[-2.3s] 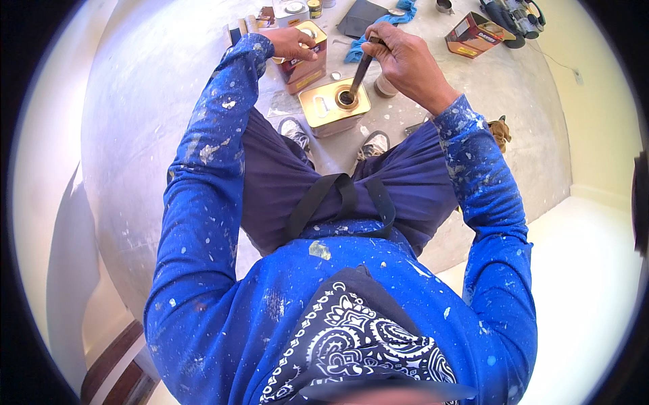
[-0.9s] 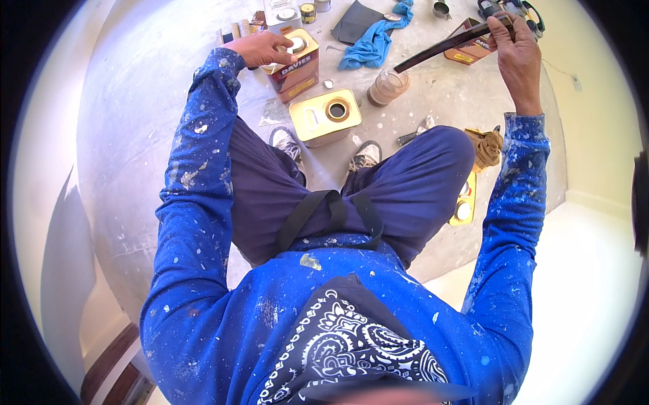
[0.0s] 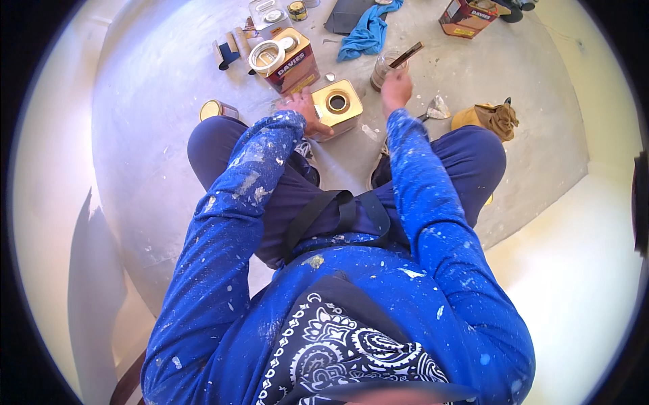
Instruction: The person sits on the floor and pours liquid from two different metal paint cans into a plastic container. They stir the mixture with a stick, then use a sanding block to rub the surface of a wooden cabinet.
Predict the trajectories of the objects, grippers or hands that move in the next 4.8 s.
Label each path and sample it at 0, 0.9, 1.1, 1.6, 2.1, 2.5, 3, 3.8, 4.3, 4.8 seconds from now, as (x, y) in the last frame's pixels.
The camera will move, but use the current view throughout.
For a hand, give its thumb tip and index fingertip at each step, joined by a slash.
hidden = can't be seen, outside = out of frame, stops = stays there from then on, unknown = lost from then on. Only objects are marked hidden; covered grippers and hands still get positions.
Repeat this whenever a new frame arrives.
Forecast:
dark wooden stirring stick: (405, 57) (405, 57) (405, 57) (405, 57) (405, 57) (405, 57) (405, 57) (405, 57) (420, 58) outside
maroon Davies can with gold top: (333, 109) (360, 87) (365, 76) (402, 62) (405, 61) (395, 58) (393, 65) (371, 76) (353, 90) (353, 90)
clear plastic jar with tape band: (386, 74) (386, 74) (386, 74) (386, 74) (386, 74) (386, 74) (386, 74) (397, 59) (396, 71) outside
left hand: (330, 135)/(305, 91) (346, 103)/(343, 60) (348, 86)/(349, 44) (368, 63)/(379, 31) (369, 59)/(381, 29) (370, 51)/(381, 23) (368, 69)/(382, 37) (344, 94)/(360, 56) (372, 51)/(379, 45) (378, 59)/(377, 42)
right hand: (389, 75)/(391, 76) (363, 95)/(353, 100) (364, 91)/(356, 92) (394, 77)/(385, 80) (402, 77)/(392, 80) (393, 77)/(382, 81) (401, 83)/(392, 84) (384, 60)/(417, 48) (386, 64)/(415, 54) outside

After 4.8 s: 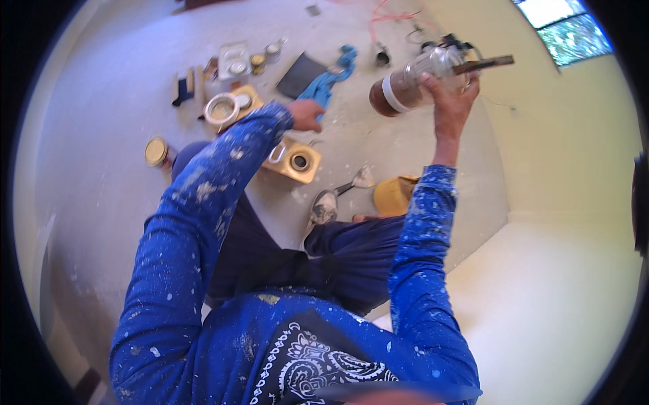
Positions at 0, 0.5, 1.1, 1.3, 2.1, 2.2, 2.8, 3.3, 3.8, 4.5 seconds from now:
dark wooden stirring stick: (469, 67) hidden hidden (583, 42) (564, 43) (557, 37) (567, 47) (567, 45) (548, 62) (471, 77)
clear plastic jar with tape band: (414, 83) (574, 39) (564, 45) (554, 57) (533, 57) (526, 54) (531, 60) (530, 60) (513, 74) (414, 107)
left hand: (317, 132)/(320, 114) (298, 108)/(301, 87) unknown

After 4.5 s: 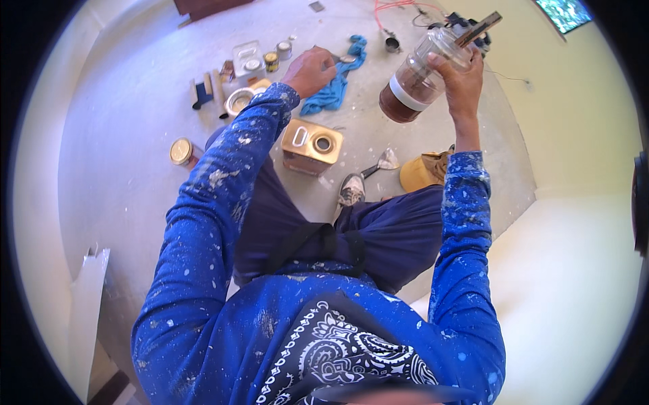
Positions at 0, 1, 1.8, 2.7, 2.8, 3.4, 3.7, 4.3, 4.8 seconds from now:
dark wooden stirring stick: (464, 39) (381, 96) stops
maroon Davies can with gold top: (310, 147) (330, 134) (335, 130) (336, 123) (336, 122) (336, 119) (336, 118) (360, 117) (340, 118)
clear plastic jar with tape band: (422, 77) (355, 123) (356, 113) stops
left hand: (332, 73)/(332, 58) (312, 149)/(325, 111) (317, 141)/(328, 105) (337, 115)/(354, 88) (338, 114)/(355, 87) (345, 103)/(361, 84) stops
right hand: (432, 56)/(466, 44) (350, 122)/(380, 108) (338, 141)/(335, 145) (340, 138)/(330, 142) (340, 139)/(330, 142) (335, 141)/(324, 142) (334, 141)/(323, 142) unknown

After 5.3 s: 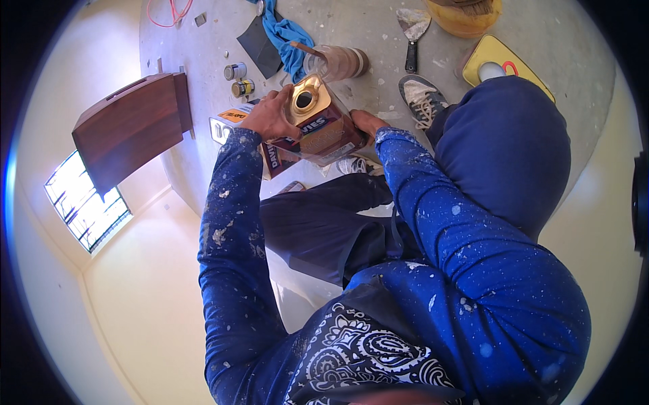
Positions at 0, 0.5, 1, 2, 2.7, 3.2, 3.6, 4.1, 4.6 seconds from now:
right hand: (353, 117)/(351, 124) (353, 116)/(349, 124) (352, 115)/(349, 123) (352, 122)/(348, 129) (351, 124)/(348, 130) (347, 122)/(346, 130) (350, 125)/(347, 131) (350, 125)/(347, 132) (358, 110)/(357, 113)

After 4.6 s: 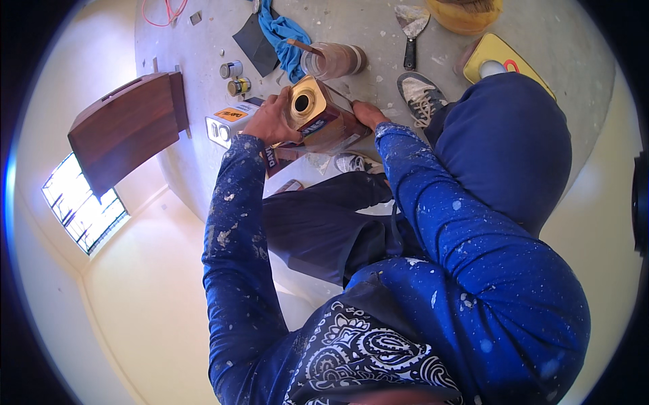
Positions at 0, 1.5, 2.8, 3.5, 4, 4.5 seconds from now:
maroon Davies can with gold top: (324, 115) (327, 160) (333, 159) stops
left hand: (298, 137)/(287, 87) (321, 185)/(304, 150) (339, 182)/(307, 151) (332, 186)/(300, 154) (333, 195)/(301, 161) (266, 143)/(254, 135)
right hand: (356, 106)/(355, 109) (347, 163)/(325, 151) (332, 104)/(335, 93) (349, 108)/(337, 92) (343, 117)/(334, 100) (314, 133)/(305, 117)

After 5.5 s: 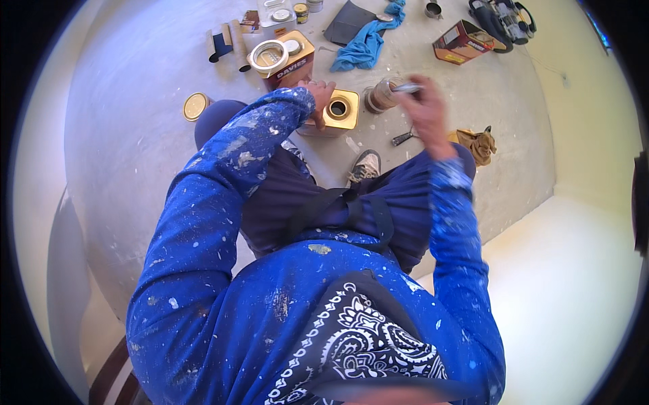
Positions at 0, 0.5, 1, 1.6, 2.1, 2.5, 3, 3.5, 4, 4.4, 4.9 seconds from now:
dark wooden stirring stick: (415, 81) (415, 81) (415, 81) (408, 92) (408, 100) (407, 95) (404, 92) (405, 89) (391, 80) (402, 83) (401, 83)
round silver can cap: (408, 88) (340, 107) stops
left hand: (318, 130)/(332, 85) (319, 128)/(331, 83) (324, 126)/(330, 85) (335, 129)/(331, 109) (335, 128)/(329, 112) (336, 125)/(330, 108) (328, 131)/(333, 92) (329, 131)/(337, 86) (323, 130)/(329, 81) (328, 129)/(338, 83) (330, 129)/(339, 82)
right hand: (402, 99)/(411, 84) (345, 116)/(344, 103) (378, 98)/(391, 100) (413, 88)/(416, 87) (406, 92)/(411, 90) (407, 89)/(412, 87) (408, 83)/(412, 83) (405, 81)/(409, 80) (395, 76)/(399, 74) (409, 76)/(412, 75) (407, 77)/(412, 77)

